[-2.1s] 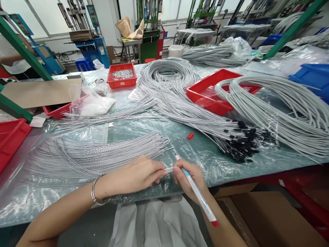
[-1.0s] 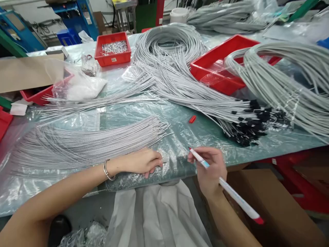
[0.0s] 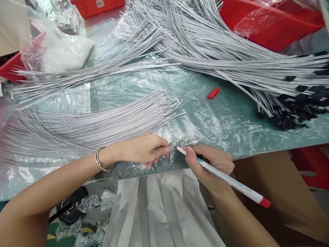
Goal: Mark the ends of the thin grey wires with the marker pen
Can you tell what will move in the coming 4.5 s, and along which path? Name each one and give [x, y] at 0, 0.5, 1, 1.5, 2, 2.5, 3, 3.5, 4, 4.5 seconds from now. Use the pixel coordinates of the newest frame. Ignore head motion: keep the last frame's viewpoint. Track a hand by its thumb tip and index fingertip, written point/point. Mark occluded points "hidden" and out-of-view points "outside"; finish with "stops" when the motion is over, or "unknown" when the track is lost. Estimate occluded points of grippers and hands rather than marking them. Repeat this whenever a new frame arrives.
white marker pen with red end: [222, 176] [223, 178] [231, 176] [219, 176] [218, 176] [231, 198] [211, 192] [214, 157] [208, 152] [203, 148]
small bunch of thin grey wires: [171, 148] [170, 149] [171, 150] [170, 152] [171, 153] [194, 163] [218, 189] [118, 108] [95, 60] hidden
left hand: [172, 152]/[162, 161] [172, 153]/[162, 161] [173, 153]/[162, 162] [173, 155]/[160, 162] [173, 155]/[159, 162] [186, 172]/[179, 173] [222, 225]/[188, 152] [83, 113]/[103, 118] [105, 65]/[102, 58] [111, 109]/[107, 108]
right hand: [186, 149]/[185, 158] [187, 151]/[190, 165] [191, 151]/[192, 164] [189, 152]/[190, 167] [189, 152]/[189, 167] [196, 156]/[185, 150] [195, 168]/[176, 172] [212, 151]/[187, 132] unknown

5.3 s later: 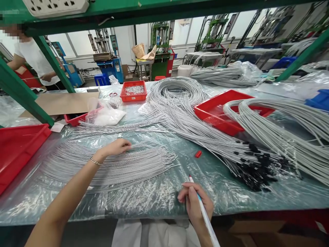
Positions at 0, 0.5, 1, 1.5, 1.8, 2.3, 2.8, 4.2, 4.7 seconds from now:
white marker pen with red end: [204, 213] [200, 210] [216, 224] [186, 218] [201, 224] [202, 221] [191, 227] [200, 221] [206, 218]
small bunch of thin grey wires: [129, 146] [148, 176] [170, 190] [169, 185] [173, 192] [173, 196] [173, 185] [172, 182] [178, 189]
left hand: [133, 148]/[130, 152] [145, 177]/[138, 189] [171, 193]/[164, 204] [172, 186]/[160, 197] [173, 193]/[166, 204] [176, 201]/[171, 208] [176, 186]/[170, 199] [173, 187]/[164, 199] [180, 194]/[171, 206]
right hand: [190, 187]/[182, 187] [180, 190]/[171, 175] [191, 190]/[190, 172] [179, 195]/[182, 176] [176, 195]/[179, 205] [176, 193]/[180, 206] [177, 196]/[179, 178] [185, 190]/[181, 173] [180, 192]/[180, 198]

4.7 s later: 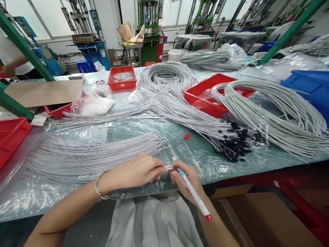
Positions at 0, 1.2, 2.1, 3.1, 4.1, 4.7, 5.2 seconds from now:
white marker pen with red end: [192, 188] [194, 190] [198, 193] [197, 188] [199, 190] [200, 188] [156, 162]
small bunch of thin grey wires: [168, 167] [167, 173] [167, 166] [164, 174] [164, 174] [164, 176] [132, 179]
left hand: [169, 171]/[161, 182] [167, 176]/[160, 186] [168, 168]/[161, 180] [166, 177]/[160, 185] [166, 177]/[160, 185] [165, 178]/[159, 185] [182, 181]/[177, 190]
right hand: [169, 169]/[170, 175] [168, 169]/[175, 186] [187, 174]/[181, 152] [174, 172]/[176, 181] [173, 173]/[179, 185] [175, 174]/[179, 184] [166, 169]/[167, 180]

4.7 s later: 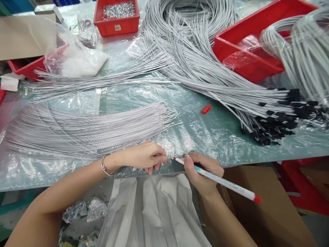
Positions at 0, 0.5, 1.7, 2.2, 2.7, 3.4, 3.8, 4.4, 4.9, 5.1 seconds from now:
white marker pen with red end: [216, 178] [161, 146] hidden hidden hidden [197, 166] [186, 174] [215, 210] [206, 187] [210, 190]
small bunch of thin grey wires: [169, 158] [126, 169] [110, 61] hidden hidden hidden hidden hidden hidden hidden
small bunch of thin grey wires: hidden hidden hidden hidden [113, 111] [132, 147] [156, 157] [170, 174] [169, 165] [169, 166]
left hand: [170, 161]/[161, 169] [207, 186]/[193, 193] [110, 67]/[111, 65] [120, 84]/[117, 80] [114, 112]/[113, 115] [121, 147]/[120, 154] [157, 166]/[157, 173] [169, 172]/[163, 179] [171, 172]/[158, 183] [175, 174]/[161, 183]
right hand: [184, 157]/[187, 169] [177, 158]/[175, 170] unknown

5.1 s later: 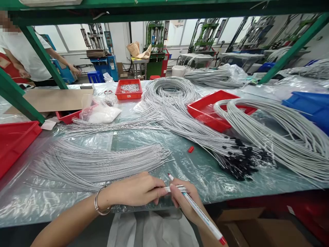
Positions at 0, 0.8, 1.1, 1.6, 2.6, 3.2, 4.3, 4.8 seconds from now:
white marker pen with red end: [197, 209] [197, 208] [194, 207] [199, 206] [192, 208] [193, 205] [197, 210] [189, 204]
small bunch of thin grey wires: [167, 189] [167, 186] [167, 187] [166, 173] [167, 185] [164, 186] [162, 175] [166, 175]
left hand: [170, 191]/[162, 203] [170, 188]/[165, 200] [168, 190]/[162, 201] [167, 178]/[158, 190] [170, 191]/[165, 200] [165, 190]/[162, 199] [162, 177]/[150, 190] [168, 176]/[161, 189]
right hand: [169, 185]/[175, 202] [170, 183]/[176, 203] [169, 183]/[176, 204] [180, 178]/[176, 164] [166, 182]/[173, 196] [168, 183]/[175, 195] [179, 179]/[174, 164] [173, 180]/[169, 169]

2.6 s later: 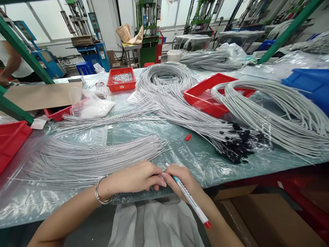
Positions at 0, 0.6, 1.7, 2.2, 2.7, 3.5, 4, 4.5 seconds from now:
white marker pen with red end: [188, 196] [189, 192] [192, 197] [185, 193] [192, 190] [189, 196] [191, 191] [188, 195]
small bunch of thin grey wires: [162, 176] [160, 177] [158, 166] [162, 166] [160, 173] [160, 175] [163, 174] [162, 165]
left hand: [165, 182]/[161, 190] [161, 181]/[158, 190] [156, 169]/[146, 182] [163, 167]/[157, 180] [162, 177]/[162, 182] [166, 172]/[166, 180] [166, 176]/[159, 189] [164, 167]/[158, 181]
right hand: [162, 173]/[169, 185] [164, 174]/[171, 184] [175, 168]/[169, 155] [169, 171]/[164, 159] [166, 168]/[174, 183] [165, 171]/[169, 182] [166, 168]/[172, 181] [171, 170]/[168, 156]

